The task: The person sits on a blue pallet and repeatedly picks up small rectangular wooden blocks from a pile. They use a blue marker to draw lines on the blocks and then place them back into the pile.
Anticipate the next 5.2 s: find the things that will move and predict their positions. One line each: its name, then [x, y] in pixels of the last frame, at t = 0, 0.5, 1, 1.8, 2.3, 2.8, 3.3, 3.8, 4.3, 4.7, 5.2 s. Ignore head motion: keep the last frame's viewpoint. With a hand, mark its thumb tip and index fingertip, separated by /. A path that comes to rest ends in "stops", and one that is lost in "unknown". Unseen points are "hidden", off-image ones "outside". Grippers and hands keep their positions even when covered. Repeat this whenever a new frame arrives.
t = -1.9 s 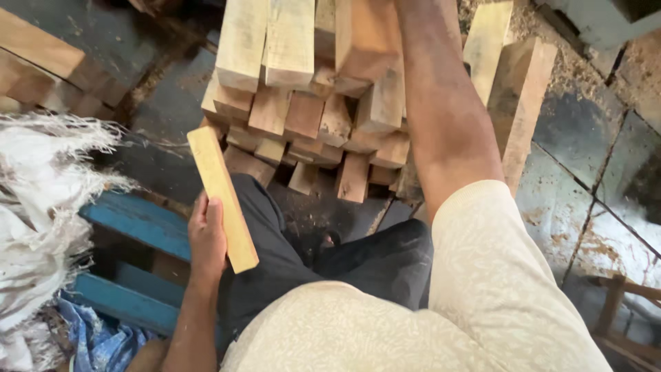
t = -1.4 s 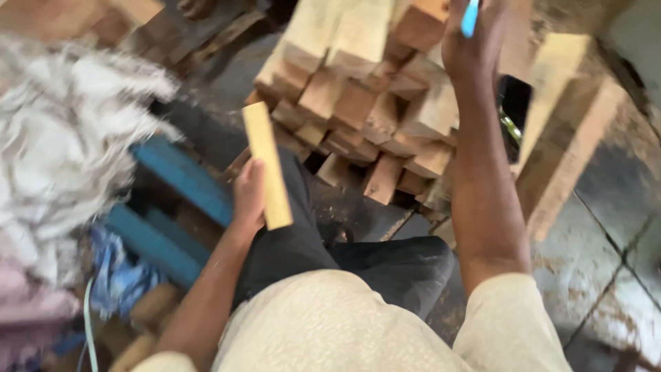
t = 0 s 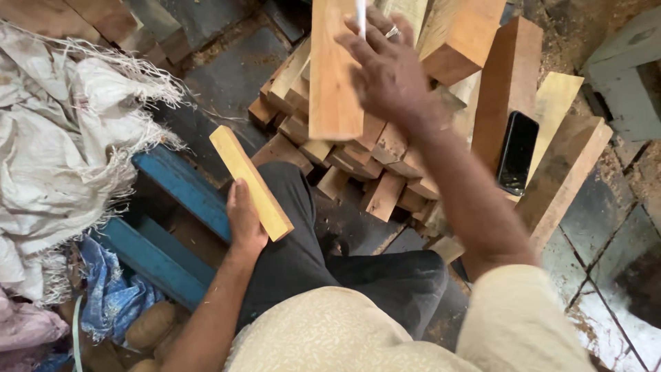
yellow wooden straightedge: [251, 183] [254, 175] [254, 151] [385, 189] [395, 168] [360, 182] stops
blue and white marker: [362, 19] [296, 102] [383, 145] [505, 206] [497, 202] [397, 201] [386, 214] [407, 193] [396, 189] [397, 186] [375, 241]
reddish square wooden block: [336, 64] [342, 70] [432, 193] [451, 193] [450, 186] [366, 190] [376, 196] stops
left hand: [239, 181]/[251, 172] [241, 170]/[251, 162] [248, 164]/[256, 148] [383, 184]/[389, 171] [397, 158]/[404, 149] [359, 183]/[364, 177] stops
right hand: [348, 82]/[340, 38] [340, 133]/[303, 116] [425, 201]/[476, 155] [422, 204]/[482, 199] [425, 197]/[469, 190] [344, 200]/[379, 191] [347, 229]/[396, 194] [403, 183]/[394, 173] [388, 181]/[384, 174] [388, 177]/[386, 171] [360, 238]/[358, 236]

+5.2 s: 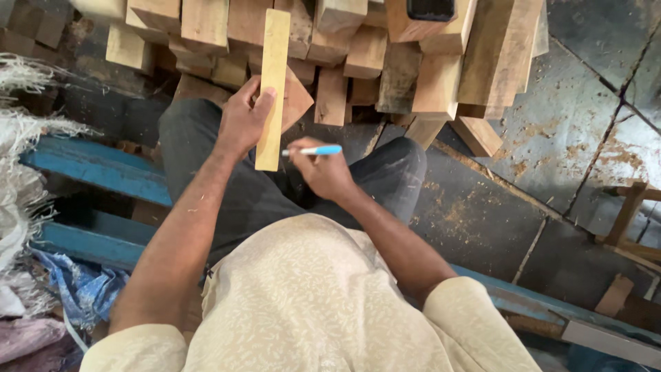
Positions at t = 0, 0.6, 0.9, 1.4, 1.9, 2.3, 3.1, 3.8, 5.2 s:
yellow wooden straightedge: [273, 90] [277, 98] [232, 89] [225, 102] [260, 91] [261, 92] [262, 93] [264, 92] [170, 98]
blue and white marker: [313, 151] [318, 144] [325, 104] [303, 104] [303, 108] [322, 76] [308, 81] [304, 149] [329, 88]
reddish square wooden block: [292, 99] [297, 102] [282, 102] [272, 97] [282, 96] [284, 96] [282, 100] [285, 100] [291, 86]
left hand: [272, 92]/[274, 85] [276, 98]/[275, 86] [229, 90]/[239, 81] [220, 102]/[231, 92] [258, 88]/[265, 82] [259, 87]/[265, 82] [261, 91]/[264, 83] [262, 92]/[265, 86] [157, 98]/[174, 91]
right hand: [293, 153]/[292, 152] [298, 135]/[299, 131] [316, 132]/[311, 89] [265, 129]/[303, 79] [278, 129]/[301, 88] [308, 69]/[303, 61] [293, 75]/[292, 65] [287, 146]/[287, 147] [300, 99]/[313, 74]

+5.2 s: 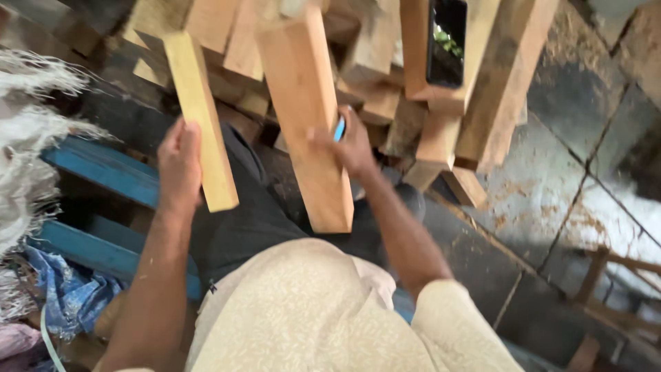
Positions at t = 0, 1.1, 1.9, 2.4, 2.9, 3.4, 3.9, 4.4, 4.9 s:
yellow wooden straightedge: [201, 122] [250, 134] [275, 119] [279, 112] [278, 114] [278, 117] [279, 117] [278, 120] [217, 133]
blue and white marker: [339, 129] [278, 178] [347, 162] [335, 111] [334, 110] [322, 110] [319, 136] [323, 180] [314, 109]
reddish square wooden block: [307, 124] [295, 152] [296, 124] [298, 119] [297, 126] [297, 127] [300, 123] [297, 125] [290, 123]
left hand: [192, 120]/[206, 116] [242, 131]/[255, 122] [274, 118]/[277, 113] [279, 109]/[281, 105] [277, 114]/[279, 111] [280, 116]/[282, 111] [280, 117]/[280, 110] [273, 120]/[276, 113] [212, 130]/[222, 122]
right hand: [313, 135]/[325, 116] [302, 131]/[281, 135] [335, 153]/[328, 155] [324, 102]/[318, 99] [322, 104]/[316, 99] [308, 105]/[308, 98] [303, 137]/[303, 144] [311, 175]/[306, 173] [291, 149]/[300, 95]

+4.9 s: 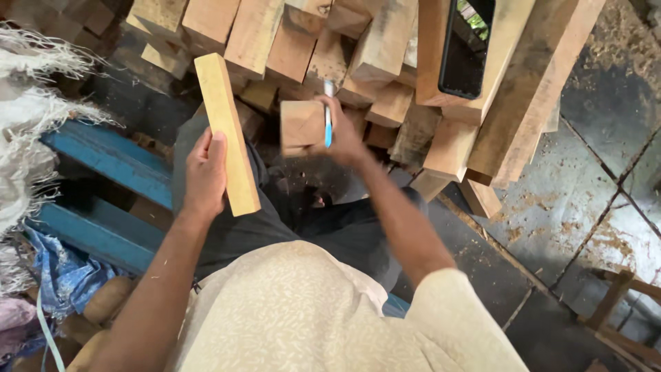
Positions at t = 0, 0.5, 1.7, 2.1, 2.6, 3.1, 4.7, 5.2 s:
yellow wooden straightedge: [227, 134] [297, 127] [298, 125] [299, 126] [300, 127] [187, 136] [80, 154] [66, 146]
blue and white marker: [328, 114] [329, 145] [341, 120] [336, 150] [350, 87] [318, 152] [90, 28] [201, 51]
reddish square wooden block: [303, 126] [315, 133] [322, 138] [322, 137] [325, 137] [301, 138] outside outside
left hand: [222, 132]/[233, 122] [295, 125]/[301, 119] [299, 124]/[300, 118] [299, 124]/[300, 118] [301, 126]/[300, 119] [180, 134]/[196, 131] [63, 158]/[85, 145] [49, 156]/[72, 142]
right hand: [302, 153]/[315, 97] [295, 149]/[334, 127] [327, 114]/[326, 105] [322, 154]/[319, 151] [332, 94]/[328, 99] [281, 161]/[316, 140] [147, 43]/[104, 36] unknown

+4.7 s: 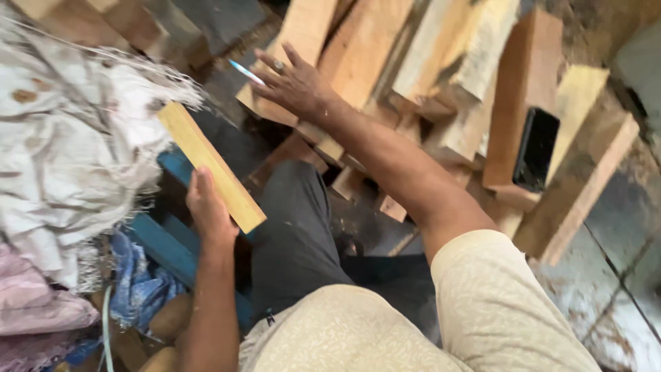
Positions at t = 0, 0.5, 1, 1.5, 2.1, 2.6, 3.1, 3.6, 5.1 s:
yellow wooden straightedge: [212, 167] [206, 160] [313, 157] [365, 181] [388, 186] [387, 187] [385, 187] [386, 184] [335, 178]
blue and white marker: [249, 74] [341, 112] [460, 160] [406, 209] [397, 210] [395, 211] [435, 210] [424, 198] [405, 189]
reddish square wooden block: [294, 52] [334, 69] hidden hidden hidden hidden hidden hidden hidden
reddish square wooden block: hidden hidden [413, 172] [386, 191] [382, 195] [381, 196] [397, 198] [397, 196] [381, 191]
left hand: [201, 168]/[215, 161] [195, 165]/[209, 157] [304, 153]/[313, 142] [364, 182]/[369, 176] [388, 186]/[390, 185] [389, 189]/[389, 182] [386, 188]/[388, 183] [387, 186]/[386, 181] [333, 176]/[339, 171]

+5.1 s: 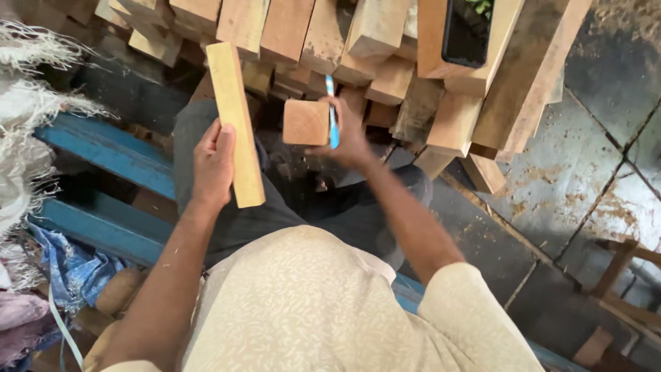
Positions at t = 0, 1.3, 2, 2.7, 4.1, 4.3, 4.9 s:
yellow wooden straightedge: [236, 125] [292, 120] [294, 111] [293, 113] [230, 94] [259, 106] [285, 113]
blue and white marker: [333, 112] [356, 111] [328, 146] [321, 187] [332, 119] [328, 135] [318, 135]
reddish square wooden block: [306, 123] [312, 128] [315, 121] [312, 120] [317, 98] [313, 119] [302, 118]
left hand: [230, 125]/[240, 115] [292, 121]/[295, 114] [293, 114]/[296, 105] [292, 113]/[294, 108] [223, 93]/[232, 80] [253, 110]/[263, 104] [282, 113]/[290, 108]
right hand: [307, 151]/[324, 99] [344, 107]/[340, 97] [316, 144]/[314, 131] [307, 187]/[305, 182] [292, 130]/[337, 104] [290, 139]/[330, 117] [278, 150]/[313, 121]

